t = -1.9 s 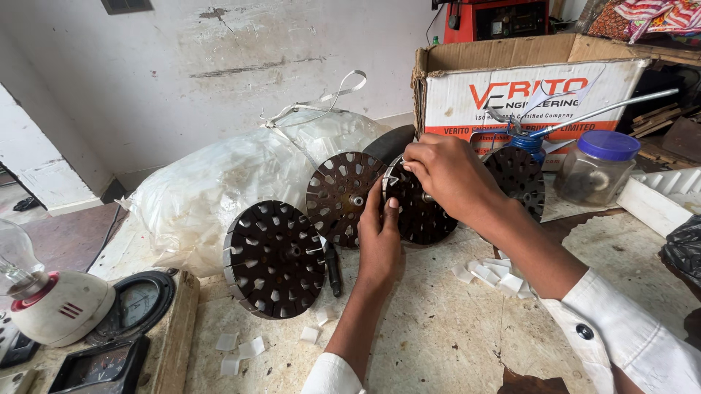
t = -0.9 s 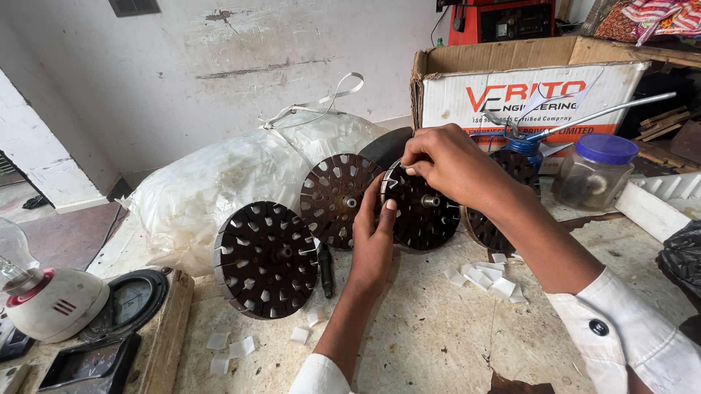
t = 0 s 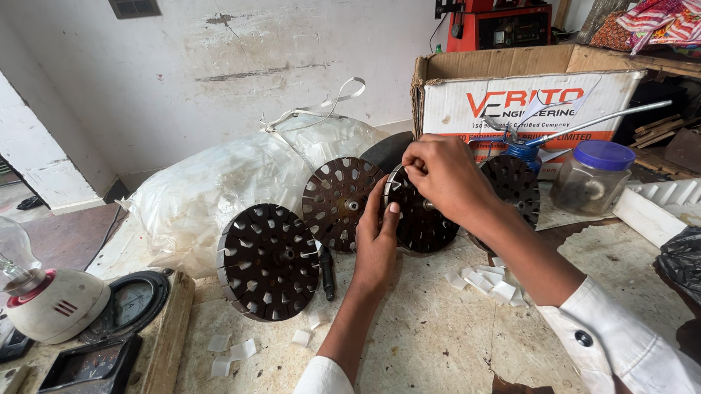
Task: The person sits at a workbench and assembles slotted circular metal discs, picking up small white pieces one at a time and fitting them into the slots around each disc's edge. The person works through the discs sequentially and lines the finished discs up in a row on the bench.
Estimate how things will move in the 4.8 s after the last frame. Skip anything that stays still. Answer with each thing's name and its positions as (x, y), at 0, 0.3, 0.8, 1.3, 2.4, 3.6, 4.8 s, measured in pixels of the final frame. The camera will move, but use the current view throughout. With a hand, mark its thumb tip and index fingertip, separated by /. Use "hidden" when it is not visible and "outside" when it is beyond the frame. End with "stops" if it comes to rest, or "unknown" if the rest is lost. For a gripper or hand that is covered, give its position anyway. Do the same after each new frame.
right hand: (407, 170)/(407, 163) (400, 171)/(403, 166) (395, 171)/(403, 163) (402, 170)/(396, 159) (403, 166)/(403, 150) (406, 177)/(409, 159) (395, 180)/(390, 179)

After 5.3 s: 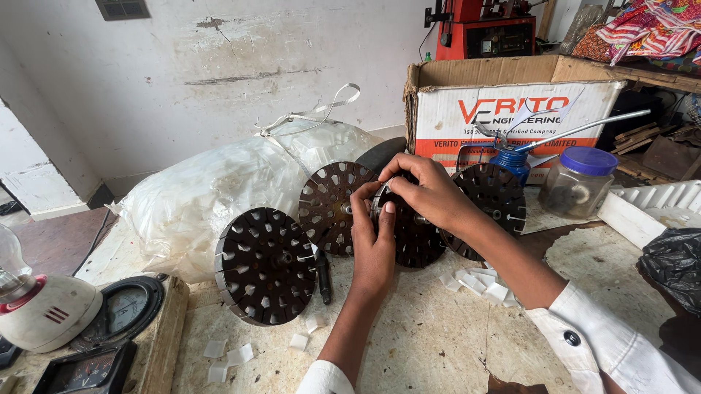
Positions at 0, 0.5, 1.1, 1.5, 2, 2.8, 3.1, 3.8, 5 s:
left hand: (388, 203)/(379, 184) (388, 202)/(379, 185) (388, 202)/(378, 186) (390, 198)/(379, 180) (343, 171)/(391, 230) (354, 187)/(396, 256) (355, 187)/(400, 256) (356, 189)/(397, 255) (365, 178)/(399, 239)
right hand: (393, 184)/(386, 183) (390, 185)/(385, 182) (400, 187)/(389, 180) (405, 159)/(391, 154) (468, 100)/(445, 181) (433, 141)/(433, 212) (431, 141)/(434, 212) (422, 145)/(430, 214) (408, 160)/(410, 200)

